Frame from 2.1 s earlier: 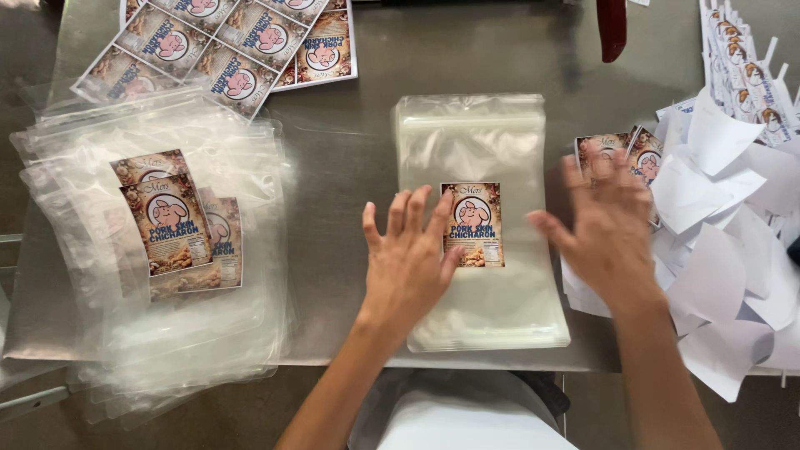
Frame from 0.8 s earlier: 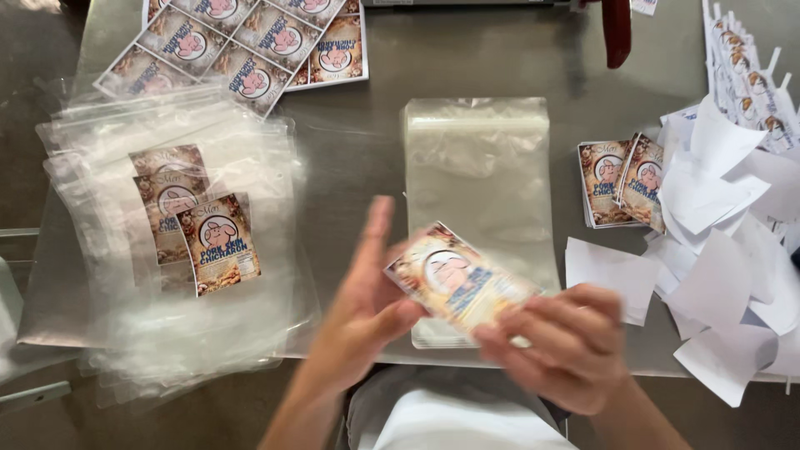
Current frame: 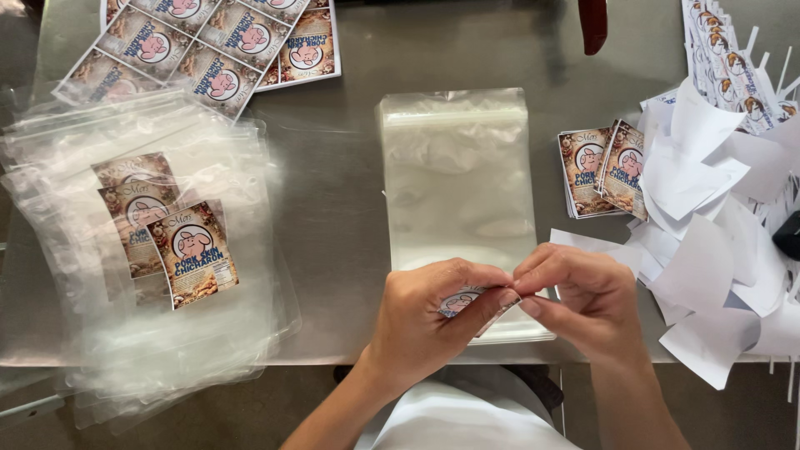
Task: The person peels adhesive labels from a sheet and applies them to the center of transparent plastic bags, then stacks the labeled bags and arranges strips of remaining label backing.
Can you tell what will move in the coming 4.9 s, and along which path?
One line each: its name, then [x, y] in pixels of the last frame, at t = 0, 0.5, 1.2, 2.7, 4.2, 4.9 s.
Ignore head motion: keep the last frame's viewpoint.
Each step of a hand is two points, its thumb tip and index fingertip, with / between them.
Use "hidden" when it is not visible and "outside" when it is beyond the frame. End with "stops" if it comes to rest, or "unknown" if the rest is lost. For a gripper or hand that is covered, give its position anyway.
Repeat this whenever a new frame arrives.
pork chicharon label: [478, 306] hidden hidden [525, 331] [456, 214] [455, 213]
left hand: [509, 294]/[503, 279] [514, 298]/[514, 288] [564, 324]/[580, 330] [508, 289]/[504, 296] [448, 226]/[432, 184] [499, 290]/[489, 238]
right hand: [525, 301]/[524, 289] [534, 293]/[538, 283] [589, 315]/[572, 315] unknown

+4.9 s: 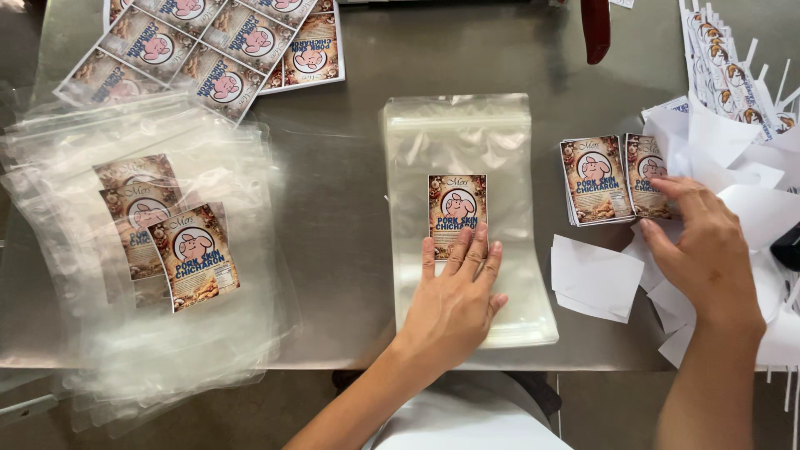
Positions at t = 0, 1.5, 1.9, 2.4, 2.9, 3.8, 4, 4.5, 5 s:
clear plastic zip bag: [465, 221] [155, 254] stops
pork chicharon label: [458, 217] [155, 258] stops
pork chicharon label: [652, 175] [479, 292] [477, 281] [478, 302] [489, 289] [513, 263] [519, 184] [462, 214] [458, 217]
left hand: [501, 295]/[492, 243] [495, 287]/[503, 271] [506, 275]/[498, 265] [515, 295]/[513, 289] [517, 287]/[526, 273] [518, 250]/[537, 234] [472, 202]/[438, 152] [438, 229]/[425, 235] [457, 254]/[434, 195]
right hand: [643, 222]/[657, 184] [522, 264]/[531, 238] [525, 272]/[529, 264] [530, 297]/[534, 288] [542, 282]/[545, 277] [581, 255]/[592, 243] [551, 188]/[568, 190] [486, 198]/[497, 198] [478, 225]/[484, 185]

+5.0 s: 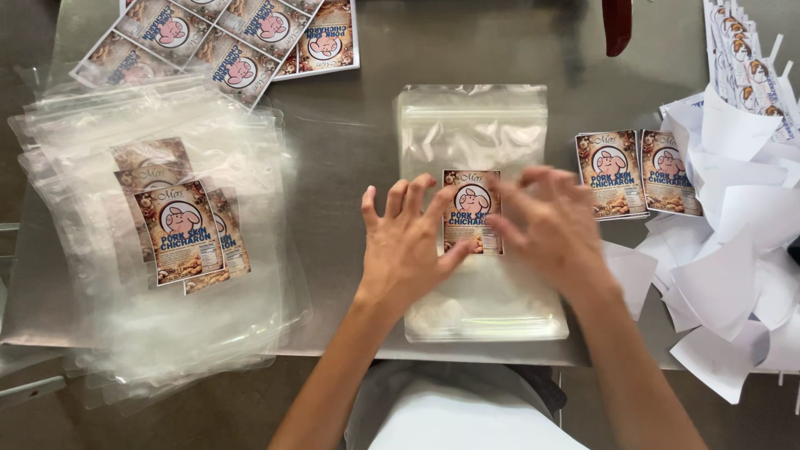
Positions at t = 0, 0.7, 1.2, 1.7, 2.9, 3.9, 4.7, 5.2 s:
clear plastic zip bag: [479, 214] [475, 218] [469, 231] [156, 267] [185, 227] stops
pork chicharon label: [472, 212] [469, 216] [460, 219] [160, 266] [193, 266] stops
pork chicharon label: hidden [663, 167] [690, 154] [650, 213] hidden hidden hidden hidden
left hand: [471, 250]/[449, 190] [503, 292]/[501, 252] [434, 277]/[444, 221] [291, 309]/[255, 252] [540, 323]/[535, 313] [543, 330]/[570, 321] [610, 342]/[631, 335] [685, 443]/outside
right hand: [493, 222]/[500, 181] [658, 206]/[666, 203] [756, 190]/[757, 182] [702, 228]/[703, 212] [547, 315]/[554, 309] [569, 330]/[569, 323] [617, 337]/[636, 334] [701, 448]/[691, 442]

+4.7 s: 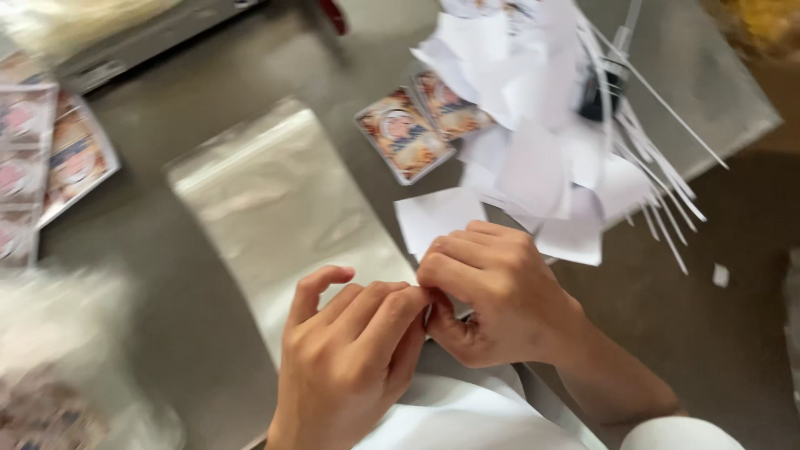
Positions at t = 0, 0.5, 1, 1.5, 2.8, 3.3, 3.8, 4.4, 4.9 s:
pork chicharon label: hidden hidden [477, 381] [333, 397] [352, 364] [353, 364] [334, 368] [345, 353] [332, 353]
white backing sheet: hidden hidden [568, 299] [617, 262] hidden hidden hidden hidden hidden
pile of white backing papers: [531, 125] [531, 125] [531, 125] [531, 125] [544, 136] [559, 153] [560, 167] [573, 238] [519, 302]
left hand: [422, 310]/[420, 298] [513, 360]/[539, 368] [416, 424]/[399, 425] [259, 390]/[243, 394] [297, 359]/[286, 370] [302, 355]/[291, 366] [281, 364]/[269, 374] [287, 357]/[274, 366] [268, 355]/[260, 367]
right hand: [437, 299]/[439, 290] [537, 354]/[533, 352] [640, 282]/[624, 280] [634, 239]/[652, 228] [486, 179]/[506, 130] [543, 247]/[568, 207] [478, 189]/[503, 133] [521, 136]/[555, 66] [518, 197]/[544, 137]

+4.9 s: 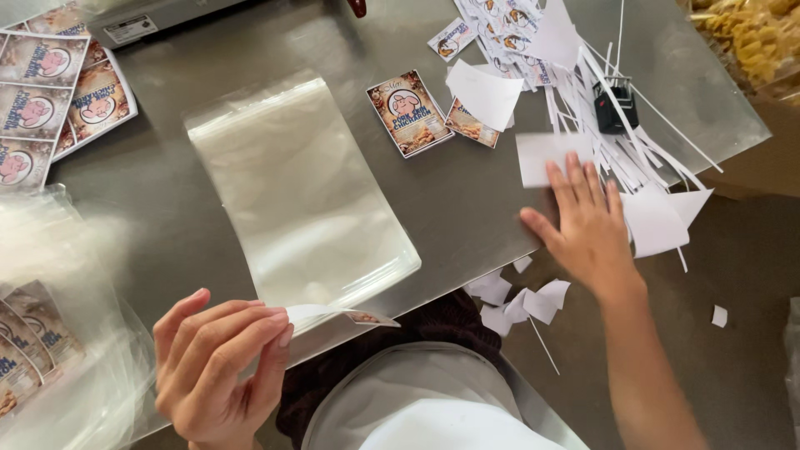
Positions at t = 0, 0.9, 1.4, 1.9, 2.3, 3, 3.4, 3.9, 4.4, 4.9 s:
pork chicharon label: [340, 315] [321, 318] [320, 318] [325, 322] [327, 329] [320, 332] [329, 335] [305, 330] [304, 329] [298, 326]
small stack of chicharon labels: [471, 125] [471, 125] [471, 125] [471, 125] [471, 125] [471, 125] [471, 125] [471, 125] [471, 125] [494, 115]
small black stamp: [615, 106] [681, 28] [647, 47] stops
bundle of thin white paper strips: [612, 144] [612, 144] [612, 144] [621, 140] [605, 151] [664, 283] hidden hidden hidden hidden
curved white backing sheet: [485, 94] [485, 94] [485, 94] [485, 94] [485, 94] [485, 94] [485, 94] [622, 206] [613, 214] hidden
white backing sheet: [554, 35] [554, 35] [554, 35] [554, 35] [564, 41] [606, 187] [606, 187] [617, 238] hidden hidden
white backing sheet: hidden hidden hidden hidden hidden hidden hidden [457, 94] [457, 94] [537, 73]
left hand: [282, 308]/[275, 313] [260, 315]/[249, 320] [258, 314]/[248, 321] [260, 312]/[250, 322] [268, 317]/[255, 327] [258, 319]/[245, 333] [264, 329]/[251, 341] [242, 314]/[229, 327] [240, 320]/[226, 333] [234, 337]/[214, 343]
right hand: [529, 213]/[558, 162] [670, 51]/[711, 11] [592, 79]/[636, 34] [585, 122]/[647, 57] [599, 113]/[620, 71] [643, 290]/[675, 259] [556, 123]/[585, 98] [643, 197]/[644, 178] [535, 93]/[544, 71] [613, 74]/[617, 66]

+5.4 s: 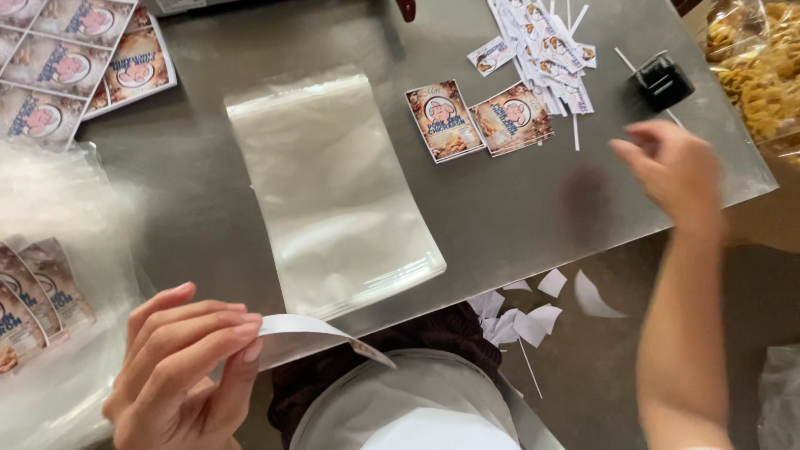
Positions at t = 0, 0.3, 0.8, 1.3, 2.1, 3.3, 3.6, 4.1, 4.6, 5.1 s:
pork chicharon label: [330, 333] [292, 338] [322, 327] [281, 351] [288, 355] [347, 339] [312, 336] [323, 335] [346, 363] [401, 228]
long white paper strip: hidden hidden [491, 1] [491, 1] [491, 1] [491, 1] [491, 1] outside [692, 193] hidden
left hand: [254, 327]/[236, 328] [225, 334]/[207, 332] [267, 329]/[252, 326] [227, 355]/[226, 362] [222, 347]/[193, 341] [267, 321]/[250, 321] [244, 321]/[229, 319] [255, 322]/[237, 321] [278, 326]/[260, 324] [402, 192]/[392, 181]
right hand: [610, 157]/[635, 135] [586, 64]/[616, 46] [544, 21]/[586, 22] [557, 2]/[570, 7] [775, 3]/[767, 1] [571, 106]/[578, 78] [525, 60]/[526, 44] [518, 43]/[532, 38] [687, 233]/[684, 244] [454, 232]/[457, 192]

